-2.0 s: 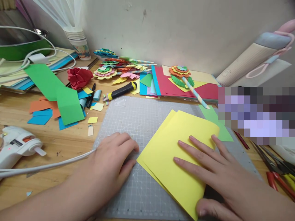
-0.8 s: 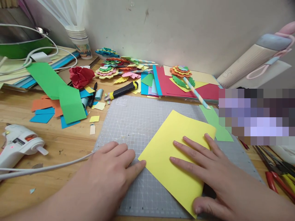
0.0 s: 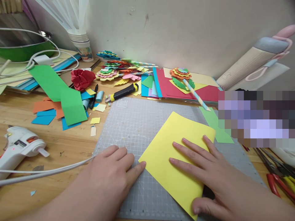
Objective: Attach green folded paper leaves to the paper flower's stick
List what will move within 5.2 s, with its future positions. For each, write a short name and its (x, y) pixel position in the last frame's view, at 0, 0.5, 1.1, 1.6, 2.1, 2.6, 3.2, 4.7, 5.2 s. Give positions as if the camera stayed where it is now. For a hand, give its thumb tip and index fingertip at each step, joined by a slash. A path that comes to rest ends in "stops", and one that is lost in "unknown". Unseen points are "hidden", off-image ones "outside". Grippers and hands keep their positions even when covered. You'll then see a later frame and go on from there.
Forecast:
left hand: (124, 186)/(144, 168) (129, 185)/(145, 168) (136, 173)/(140, 176) (136, 172)/(142, 175) (135, 172)/(141, 174) (135, 173)/(141, 174) (131, 174)/(148, 167) (132, 178)/(147, 170) (137, 173)/(145, 174)

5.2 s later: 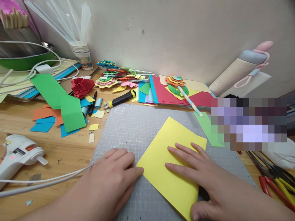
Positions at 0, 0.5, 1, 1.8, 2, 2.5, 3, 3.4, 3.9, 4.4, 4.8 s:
folded yellow paper sheet: (174, 163) (179, 166) (205, 150) (197, 220) (188, 174) (186, 184) (188, 189) (189, 190) (189, 190) (189, 190) (184, 186)
left hand: (134, 179)/(142, 179) (132, 170)/(143, 175) outside/(171, 207) (161, 138)/(159, 141) (161, 138)/(160, 139) (158, 148)/(160, 150) (157, 144)/(161, 149) (158, 144)/(161, 150) (158, 144)/(161, 151) (158, 144)/(162, 151) (149, 142)/(148, 154)
right hand: (194, 220)/(169, 167) (195, 174)/(170, 165) (206, 162)/(199, 147) outside (236, 169)/(251, 159) (192, 149)/(180, 132) (198, 154)/(184, 134) (198, 155)/(184, 135) (197, 155)/(185, 135) (197, 155)/(184, 135) (184, 150)/(178, 137)

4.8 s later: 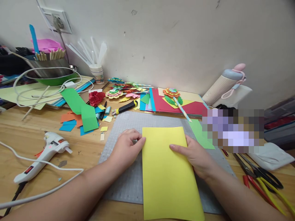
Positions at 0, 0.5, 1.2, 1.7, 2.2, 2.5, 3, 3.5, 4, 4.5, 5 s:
folded yellow paper sheet: (169, 170) (175, 165) (176, 162) (176, 162) (176, 162) (175, 162) (175, 162) (175, 162) (174, 159) (176, 161) (176, 161)
left hand: (145, 138)/(145, 147) (148, 167)/(147, 165) (134, 175)/(142, 169) (134, 175)/(142, 169) (134, 175)/(142, 170) (134, 176)/(142, 170) (135, 176)/(142, 170) (135, 177)/(142, 171) (142, 138)/(137, 133) (144, 138)/(145, 144) (145, 139)/(144, 145)
right hand: (171, 145)/(169, 136) (164, 143)/(162, 136) (164, 144)/(161, 136) (164, 144)/(161, 136) (164, 143)/(161, 136) (164, 143)/(160, 136) (164, 143)/(160, 136) (164, 143)/(161, 136) (166, 140)/(161, 132) (168, 139)/(163, 131) (169, 140)/(164, 130)

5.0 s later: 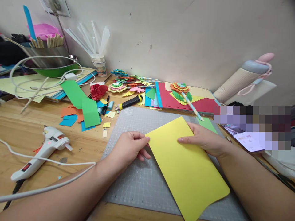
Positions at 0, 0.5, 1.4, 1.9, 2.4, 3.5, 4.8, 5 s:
folded yellow paper sheet: (187, 165) (187, 165) (188, 165) (188, 165) (187, 170) (182, 171) (184, 173) (184, 173)
left hand: (151, 138)/(150, 144) (152, 138)/(149, 144) (151, 137)/(150, 145) (148, 137)/(148, 147) (163, 176)/(152, 176) (156, 182)/(153, 168) stops
right hand: (178, 140)/(171, 128) (179, 140)/(172, 128) (179, 140)/(171, 128) (178, 141)/(170, 130) (173, 146)/(168, 136) (172, 144)/(170, 125) (171, 148)/(165, 135) (170, 150)/(166, 135)

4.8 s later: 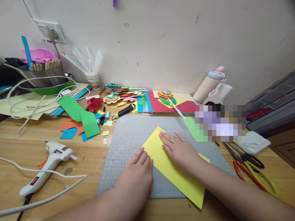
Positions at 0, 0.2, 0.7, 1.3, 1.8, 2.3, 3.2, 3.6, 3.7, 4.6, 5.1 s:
folded yellow paper sheet: (177, 163) (177, 163) (177, 163) (177, 162) (177, 161) (178, 163) (180, 161) (182, 163) (183, 163) (178, 160) (176, 160)
left hand: (154, 175)/(152, 164) (154, 175)/(152, 164) (153, 175)/(152, 166) (155, 178)/(153, 166) (156, 178)/(153, 167) (156, 169)/(152, 168) (162, 139)/(162, 127) (162, 139)/(162, 128) (162, 139)/(162, 128) (161, 139)/(161, 128) (192, 195)/(193, 169)
right hand: (164, 146)/(159, 136) (164, 147)/(159, 135) (162, 148)/(159, 135) (164, 143)/(158, 132) (165, 135)/(157, 128) (164, 135)/(156, 127) (169, 132)/(167, 115) (171, 135)/(166, 121) (173, 138)/(165, 124) (220, 169)/(204, 155) (200, 159)/(193, 146)

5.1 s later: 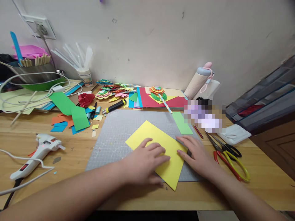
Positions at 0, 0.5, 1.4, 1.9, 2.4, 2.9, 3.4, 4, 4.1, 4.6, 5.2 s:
folded yellow paper sheet: (158, 150) (168, 144) (144, 149) (145, 148) (147, 149) (152, 147) (150, 149) (150, 148) (150, 149) (152, 149) hidden
left hand: (166, 179)/(171, 157) (153, 146)/(157, 148) (130, 124)/(130, 129) (130, 125)/(128, 131) (129, 125)/(128, 132) (131, 137)/(129, 128) unknown
right hand: (180, 149)/(175, 138) (195, 130)/(177, 131) (155, 130)/(151, 126) (157, 129)/(152, 125) (157, 128)/(154, 123) (156, 124)/(160, 117) (155, 129)/(154, 120) (146, 142)/(144, 128) (146, 143)/(143, 128) (144, 158)/(135, 139) unknown

